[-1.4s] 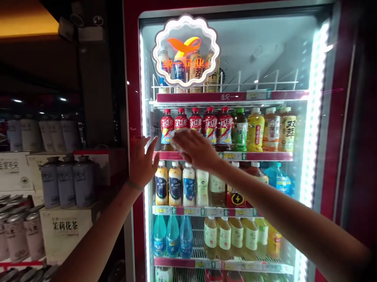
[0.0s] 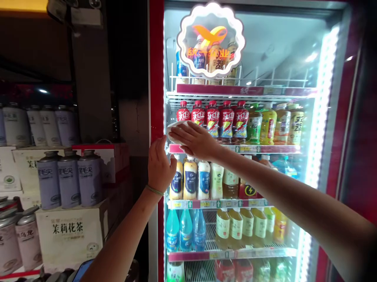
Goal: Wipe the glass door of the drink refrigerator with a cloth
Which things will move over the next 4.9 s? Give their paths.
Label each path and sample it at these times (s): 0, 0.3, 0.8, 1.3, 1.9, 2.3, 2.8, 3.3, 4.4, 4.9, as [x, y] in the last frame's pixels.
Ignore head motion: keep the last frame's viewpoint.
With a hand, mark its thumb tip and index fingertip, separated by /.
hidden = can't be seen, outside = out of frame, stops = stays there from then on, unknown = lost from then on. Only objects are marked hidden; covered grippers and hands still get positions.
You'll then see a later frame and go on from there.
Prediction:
white wiping cloth: [176, 130] [235, 90] [179, 108] [252, 96] [354, 96] [329, 104] [210, 114] [158, 132] [343, 137] [322, 206]
left hand: [173, 154]/[166, 136] [176, 156]/[177, 140] [180, 158]/[181, 141] [229, 139]/[233, 123] [255, 139]/[260, 124] [254, 139]/[258, 124] [193, 143]/[192, 126] [155, 152]/[152, 135] [287, 171]/[295, 155] [279, 192]/[284, 178]
right hand: [181, 144]/[169, 131] [225, 105]/[228, 83] [179, 121]/[171, 102] [245, 111]/[253, 87] [338, 107]/[346, 91] [306, 113]/[313, 95] [208, 128]/[204, 110] [158, 150]/[150, 135] [321, 150]/[331, 131] [310, 217]/[301, 200]

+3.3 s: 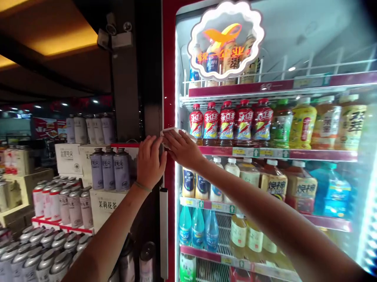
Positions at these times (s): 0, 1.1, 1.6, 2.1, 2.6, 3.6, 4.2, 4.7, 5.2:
white wiping cloth: [170, 135] outside outside outside [376, 177] outside outside outside outside
left hand: [165, 152]/[163, 137] [321, 182]/[335, 164] [312, 207]/[319, 191] [312, 207]/[321, 191] [312, 206]/[326, 192] [313, 207]/[333, 194] [311, 207]/[331, 194] [312, 207]/[332, 194] [311, 207]/[329, 193]
right hand: [169, 150]/[162, 138] outside [369, 249]/[353, 225] [356, 201]/[357, 179] [349, 197]/[353, 176] [354, 195]/[364, 174] [361, 201]/[365, 180] outside outside

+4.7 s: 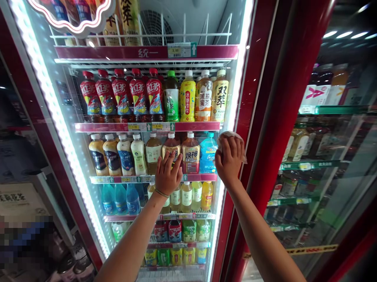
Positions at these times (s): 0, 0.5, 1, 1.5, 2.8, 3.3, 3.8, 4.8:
white wiping cloth: [232, 142] [229, 147] [231, 150] [228, 136] [210, 142] [219, 144] [227, 136] [228, 141]
left hand: [179, 167]/[182, 156] [179, 167]/[181, 155] [179, 167]/[182, 156] [178, 168]/[182, 158] [179, 151]/[181, 138] stops
right hand: [216, 152]/[220, 136] [226, 155]/[226, 145] [222, 160]/[227, 143] [218, 153]/[221, 137] [209, 155]/[206, 141] [213, 155]/[212, 141] [215, 152]/[216, 136] [215, 157]/[215, 142]

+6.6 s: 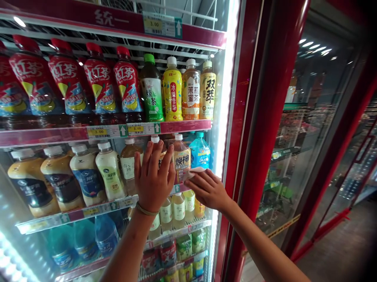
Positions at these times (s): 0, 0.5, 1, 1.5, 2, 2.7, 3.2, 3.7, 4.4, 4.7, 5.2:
white wiping cloth: [195, 174] [227, 135] [198, 141] [209, 143] [212, 145] [198, 158] [224, 154] [216, 166] [233, 152] [224, 130] [200, 142]
right hand: [201, 181]/[193, 174] [214, 156]/[215, 142] [202, 157]/[196, 144] [203, 157]/[199, 143] [208, 159]/[207, 144] [202, 168]/[198, 155] [210, 172]/[212, 157] [208, 174]/[212, 160] [217, 163]/[223, 146] [207, 151]/[210, 132] [199, 160]/[198, 145]

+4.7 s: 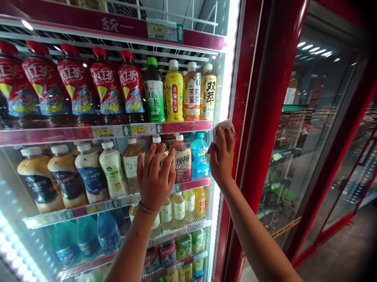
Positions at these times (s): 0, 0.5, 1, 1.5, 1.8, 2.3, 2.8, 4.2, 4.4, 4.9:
white wiping cloth: [224, 131] [200, 142] [194, 157] [215, 155] [201, 154] [202, 168] [220, 157] [223, 151] [194, 154] [190, 153]
left hand: [170, 164]/[174, 150] [169, 165]/[175, 150] [170, 166]/[174, 152] [172, 166]/[175, 151] [172, 167]/[175, 151] [172, 167]/[176, 152] [172, 167]/[175, 153] [167, 169]/[173, 154] [165, 171]/[172, 156] [157, 178]/[163, 161]
right hand: [207, 151]/[210, 133] [200, 160]/[199, 145] [196, 169]/[191, 155] [208, 165]/[208, 150] [202, 168]/[199, 154] [202, 177]/[195, 165] [212, 166]/[210, 154] [207, 167]/[212, 150] [193, 173]/[193, 157] [185, 171]/[184, 154]

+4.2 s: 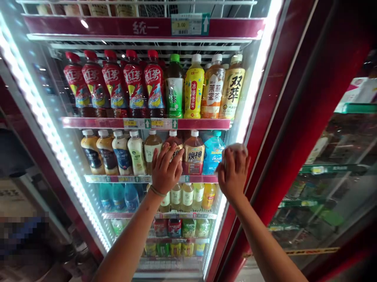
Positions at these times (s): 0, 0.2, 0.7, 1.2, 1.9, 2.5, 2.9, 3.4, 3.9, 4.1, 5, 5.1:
white wiping cloth: [236, 154] [205, 152] [201, 150] [187, 157] [192, 133] [175, 157] [179, 148] [176, 153] [188, 146] [227, 153] [239, 162] [243, 160]
left hand: [178, 161]/[183, 150] [175, 162]/[183, 151] [168, 167]/[174, 154] [154, 165]/[152, 152] [154, 165]/[152, 153] stops
right hand: [217, 166]/[223, 152] [202, 169]/[202, 155] [194, 166]/[193, 152] [187, 167]/[182, 154] [184, 153]/[184, 136] [174, 169]/[167, 157] [175, 165]/[171, 151] [177, 166]/[171, 152] [185, 160]/[182, 145] [206, 164]/[216, 151] [222, 170]/[231, 156] [220, 168]/[232, 155]

